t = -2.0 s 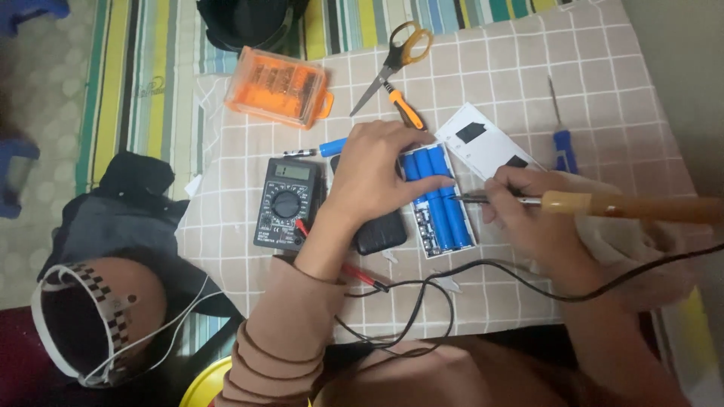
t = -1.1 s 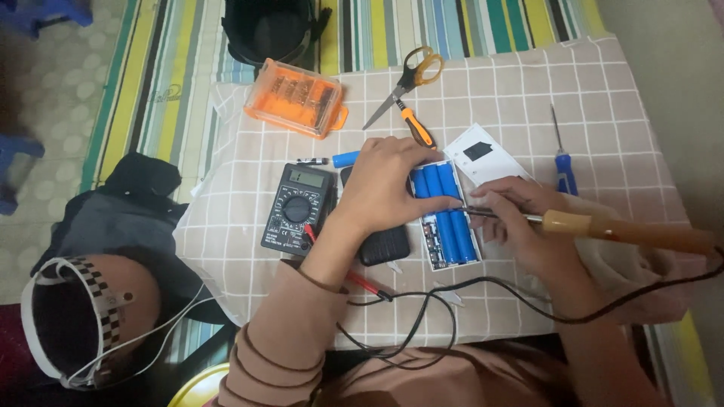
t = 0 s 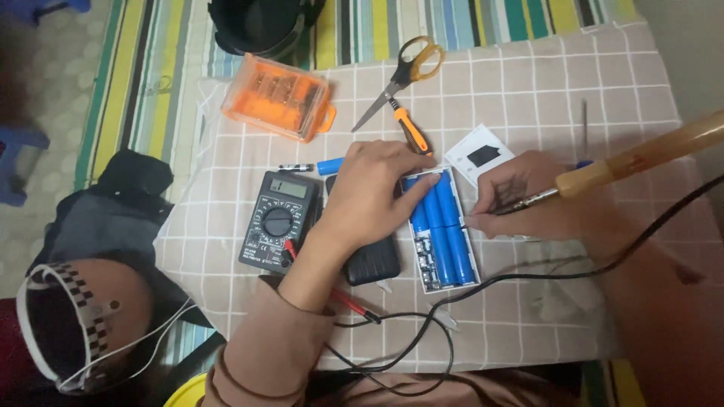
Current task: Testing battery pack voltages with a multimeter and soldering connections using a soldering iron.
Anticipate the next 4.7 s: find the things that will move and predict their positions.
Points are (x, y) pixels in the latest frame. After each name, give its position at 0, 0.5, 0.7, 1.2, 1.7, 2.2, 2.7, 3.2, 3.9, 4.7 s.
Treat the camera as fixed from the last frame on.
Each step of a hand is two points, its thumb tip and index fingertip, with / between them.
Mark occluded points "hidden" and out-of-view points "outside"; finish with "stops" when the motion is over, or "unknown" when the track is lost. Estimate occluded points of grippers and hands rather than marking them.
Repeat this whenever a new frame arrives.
left hand: (435, 178)/(438, 162) (460, 162)/(428, 175) (461, 157)/(428, 169) (467, 196)/(432, 171) (469, 211)/(434, 171) (464, 169)/(436, 170) (465, 170)/(437, 170) (459, 173)/(444, 171) (460, 174)/(443, 170) (453, 162)/(444, 169)
right hand: (467, 226)/(481, 227) (466, 225)/(477, 227) (466, 226)/(479, 229) (488, 229)/(482, 223) (468, 233)/(477, 231) (467, 234)/(471, 230) (467, 233)/(473, 229) (468, 232)/(472, 227) (465, 233)/(469, 231) (463, 229)/(472, 228)

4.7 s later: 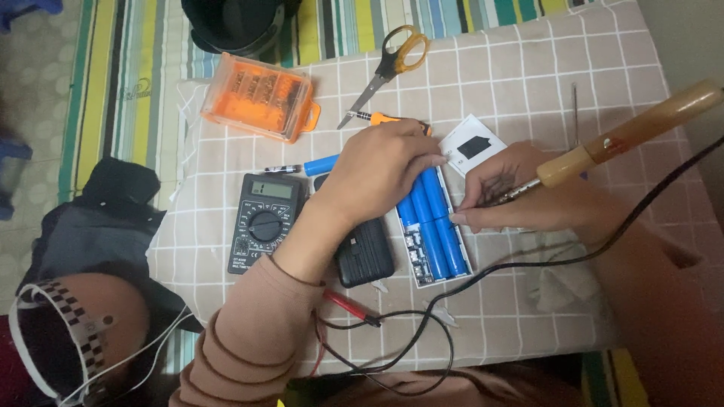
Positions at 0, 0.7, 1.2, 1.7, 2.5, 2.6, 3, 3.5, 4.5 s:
soldering iron with wooden handle: (584, 157) (582, 160) (581, 159) (577, 158) (576, 162) (577, 162) (595, 165) (575, 162) (569, 175)
right hand: (455, 224)/(465, 223) (458, 232)/(464, 227) (457, 235)/(463, 231) (455, 236)/(466, 234) (460, 242)/(467, 235) (462, 242)/(468, 236) (495, 235)/(481, 229) (476, 239)/(479, 232) (459, 264)/(477, 259)

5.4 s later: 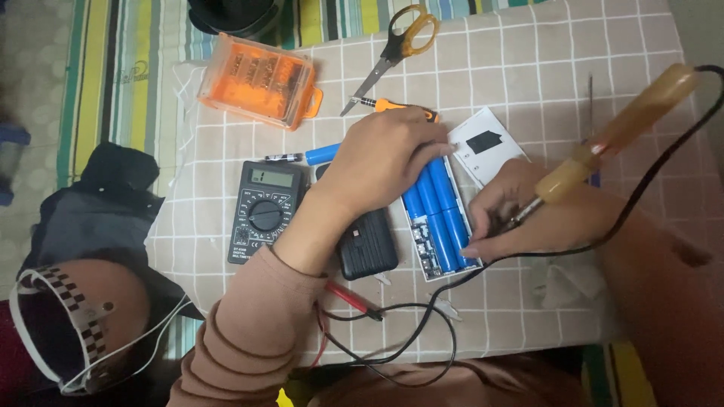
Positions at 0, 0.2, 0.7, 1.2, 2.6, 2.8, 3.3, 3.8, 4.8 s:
soldering iron with wooden handle: (577, 167) (592, 174) (576, 182) (583, 176) (553, 200) (546, 197) (541, 202) (549, 194) (546, 208)
right hand: (465, 261)/(489, 255) (456, 253)/(477, 252) (449, 256)/(480, 257) (454, 246)/(475, 247) (449, 223)/(456, 223) (438, 224)/(453, 225) (429, 226)/(448, 226) (430, 227)/(456, 233) (428, 248)/(460, 256)

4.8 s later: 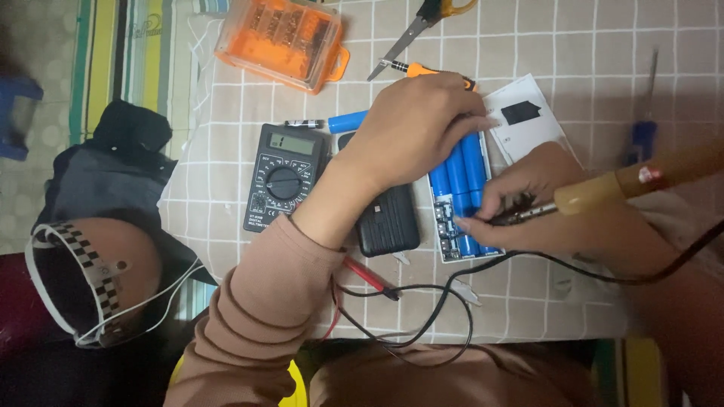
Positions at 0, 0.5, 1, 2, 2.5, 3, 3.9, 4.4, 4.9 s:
soldering iron with wooden handle: (596, 192) (587, 208) (590, 199) (585, 207) (589, 197) (596, 197) (592, 176) (592, 177) (604, 146)
right hand: (457, 227)/(491, 238) (457, 235)/(484, 239) (457, 243)/(492, 247) (452, 238)/(478, 241) (451, 224)/(476, 233) (448, 225)/(476, 217) (468, 204)/(482, 213) (465, 198)/(481, 211) (491, 163)/(512, 197)

